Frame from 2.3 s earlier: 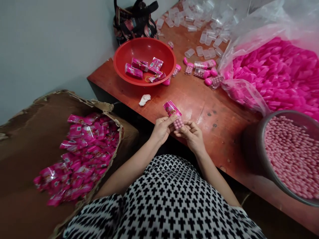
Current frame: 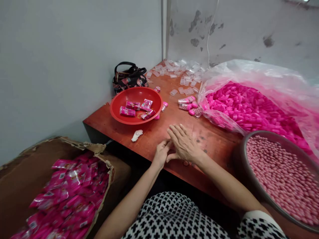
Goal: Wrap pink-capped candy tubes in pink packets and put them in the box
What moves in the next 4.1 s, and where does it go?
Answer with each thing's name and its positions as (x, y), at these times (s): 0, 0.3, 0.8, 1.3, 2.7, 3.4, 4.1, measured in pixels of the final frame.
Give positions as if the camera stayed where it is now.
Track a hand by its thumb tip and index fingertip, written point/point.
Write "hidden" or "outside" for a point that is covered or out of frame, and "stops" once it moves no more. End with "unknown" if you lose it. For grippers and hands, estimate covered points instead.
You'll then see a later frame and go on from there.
pink-capped candy tube: (172, 125) (171, 139) hidden hidden (173, 125) stops
pink-capped candy tube: (185, 106) (185, 106) (185, 106) (185, 106) hidden (181, 127) (186, 117)
left hand: (174, 141)/(174, 143) (176, 143)/(174, 144) (176, 142)/(173, 143) (177, 141)/(174, 143) (168, 132)/(170, 130) (180, 133)/(179, 132) (175, 137)/(175, 136)
right hand: (167, 159)/(167, 131) (168, 153)/(170, 138) (168, 151)/(168, 135) (169, 148)/(168, 138) (171, 97)/(170, 99) (185, 125)/(180, 126) (189, 114)/(188, 115)

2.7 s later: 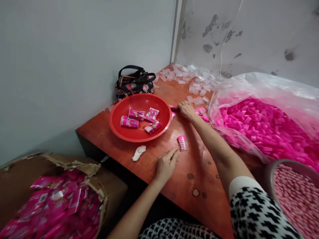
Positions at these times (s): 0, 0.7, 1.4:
pink-capped candy tube: hidden (195, 150) (197, 133)
left hand: (179, 153)/(180, 149) (195, 159)/(193, 155) (188, 162)/(187, 158)
right hand: (181, 107)/(179, 108) (201, 147)/(194, 147) (203, 131)/(200, 131)

